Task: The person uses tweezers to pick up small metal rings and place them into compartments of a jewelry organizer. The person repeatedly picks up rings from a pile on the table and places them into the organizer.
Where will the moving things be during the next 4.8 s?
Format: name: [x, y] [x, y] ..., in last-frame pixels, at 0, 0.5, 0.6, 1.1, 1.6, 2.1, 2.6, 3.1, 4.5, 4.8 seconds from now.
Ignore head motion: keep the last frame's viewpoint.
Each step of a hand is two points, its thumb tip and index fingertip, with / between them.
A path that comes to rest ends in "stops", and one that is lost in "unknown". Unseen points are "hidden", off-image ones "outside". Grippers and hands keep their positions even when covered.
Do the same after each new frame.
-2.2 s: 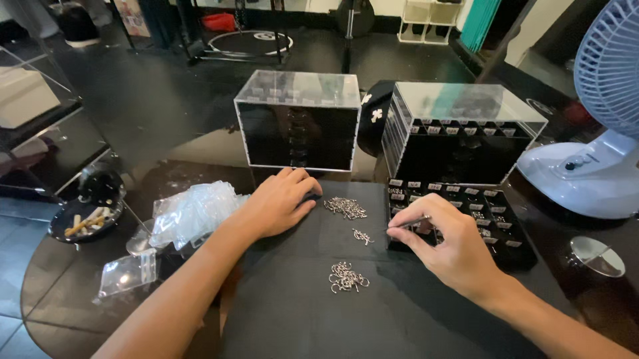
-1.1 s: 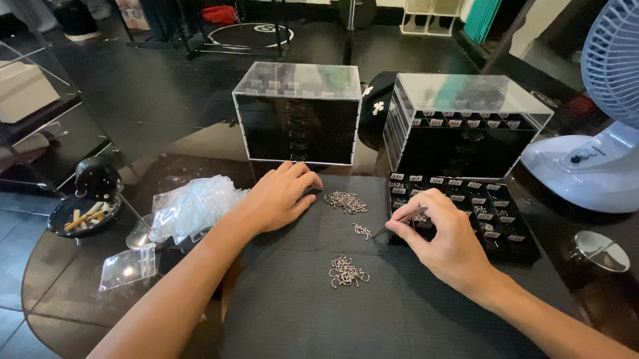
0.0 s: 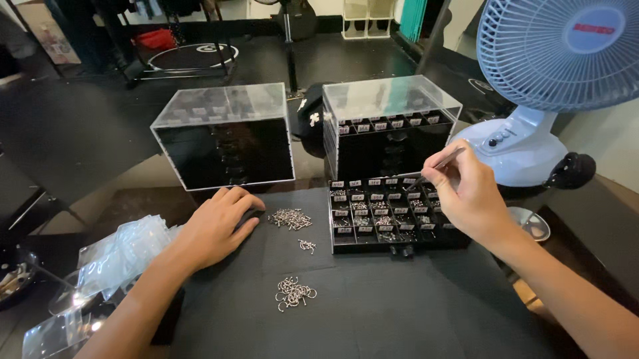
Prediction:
metal tweezers: [435, 169] [430, 173] [428, 175] [402, 182] [339, 238] [336, 233] [336, 234] [339, 234] [363, 194] [418, 175]
small curved metal barbell: hidden hidden hidden hidden hidden hidden hidden [310, 248] [338, 206] hidden
right hand: [423, 165]/[433, 168] [420, 171]/[428, 173] [418, 174]/[426, 177] [395, 184]/[399, 179] [332, 247]/[333, 240] [329, 236]/[333, 237] [329, 237]/[335, 237] [332, 237]/[340, 237] [365, 190]/[373, 189] [411, 177]/[424, 179]

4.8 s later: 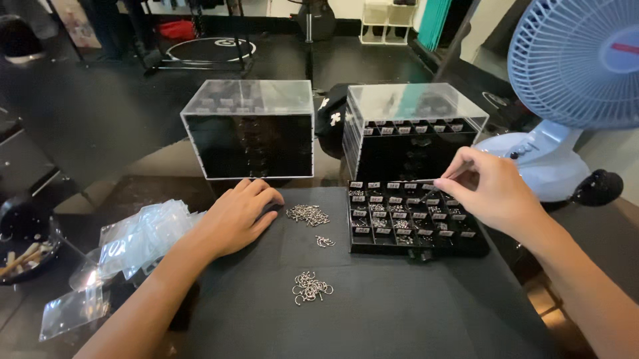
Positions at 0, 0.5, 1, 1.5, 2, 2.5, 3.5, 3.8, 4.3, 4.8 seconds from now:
metal tweezers: [445, 182] [408, 196] [360, 234] [420, 178] [443, 187] [370, 230] [357, 231] [366, 220] [439, 187] [382, 214]
small curved metal barbell: hidden hidden [331, 243] [380, 191] hidden hidden hidden hidden hidden hidden
small curved metal barbell: hidden hidden hidden hidden hidden hidden [327, 242] [329, 232] [418, 201] hidden
right hand: [438, 184]/[451, 187] [402, 200]/[408, 194] [352, 239]/[358, 237] [411, 177]/[419, 176] [439, 191]/[443, 186] [361, 235]/[368, 228] [348, 235]/[356, 232] [352, 226]/[362, 222] [440, 187]/[443, 182] [371, 222]/[377, 216]

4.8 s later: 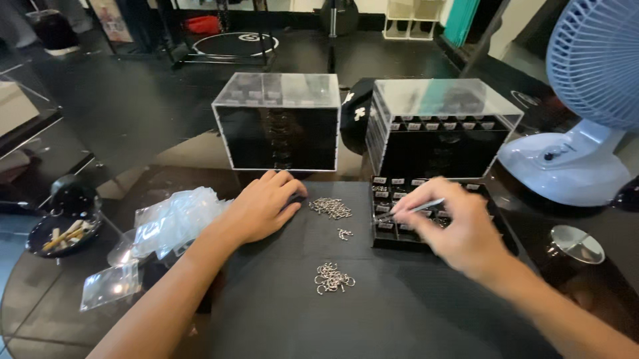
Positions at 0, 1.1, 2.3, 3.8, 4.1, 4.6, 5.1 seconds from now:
metal tweezers: [409, 209] [381, 222] [475, 176] [468, 184] [468, 178] [383, 224] [382, 222]
small curved metal barbell: hidden [348, 232] [440, 195] hidden hidden hidden hidden
right hand: [397, 217]/[404, 211] [373, 223]/[381, 222] [467, 178]/[480, 179] [462, 183]/[476, 186] [462, 180]/[474, 182] [379, 228]/[381, 224] [375, 224]/[378, 222]

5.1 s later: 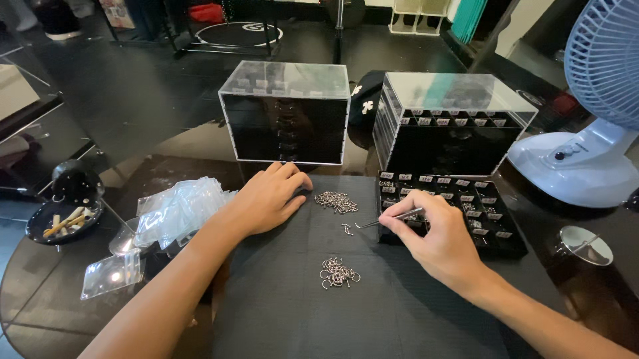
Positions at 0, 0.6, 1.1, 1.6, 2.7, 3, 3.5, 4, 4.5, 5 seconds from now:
metal tweezers: [391, 218] [485, 182] [420, 201] [382, 219] [492, 174] [486, 174] [386, 229] [395, 219] [484, 182] [452, 193]
small curved metal barbell: [357, 226] [454, 197] hidden hidden hidden hidden hidden hidden hidden hidden
small curved metal barbell: [345, 225] [345, 225] [345, 225] [345, 225] [454, 190] hidden hidden hidden hidden hidden
small curved metal barbell: hidden [347, 232] [347, 232] [347, 232] [347, 232] [347, 232] [347, 232] [354, 224] [453, 196] hidden
right hand: [384, 220]/[388, 218] [480, 177]/[494, 181] [413, 204]/[418, 196] [374, 221]/[383, 222] [481, 177]/[498, 178] [476, 177]/[490, 179] [377, 234]/[384, 233] [383, 222]/[390, 221] [480, 180]/[495, 184] [435, 195]/[443, 195]

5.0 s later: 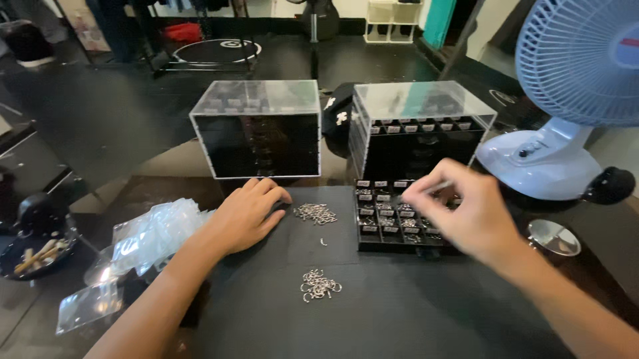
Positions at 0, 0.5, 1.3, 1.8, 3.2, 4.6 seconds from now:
metal tweezers: [421, 194] [351, 236] [463, 170] [456, 171] [372, 278] [366, 267]
small curved metal barbell: [323, 242] [323, 242] [428, 186] hidden hidden hidden
right hand: [406, 198]/[413, 197] [345, 241]/[350, 237] [451, 173]/[465, 175] [448, 176]/[460, 176] [371, 282]/[377, 292] [371, 271]/[369, 272]

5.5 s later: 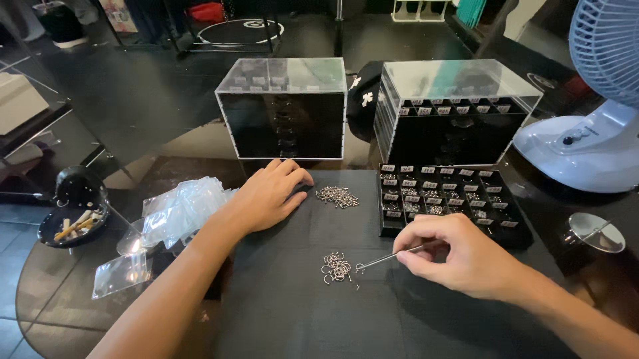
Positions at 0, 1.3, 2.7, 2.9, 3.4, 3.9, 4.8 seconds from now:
metal tweezers: [393, 255] [424, 225] [491, 185] [489, 190] [386, 268] [385, 273] [464, 193]
metal horseshoe ring: hidden [361, 269] [456, 195] hidden hidden hidden hidden
right hand: [399, 258]/[400, 264] [436, 229]/[431, 226] [503, 192]/[503, 200] [500, 195]/[499, 201] [394, 272]/[393, 272] [391, 276]/[392, 278] [476, 202]/[472, 205]

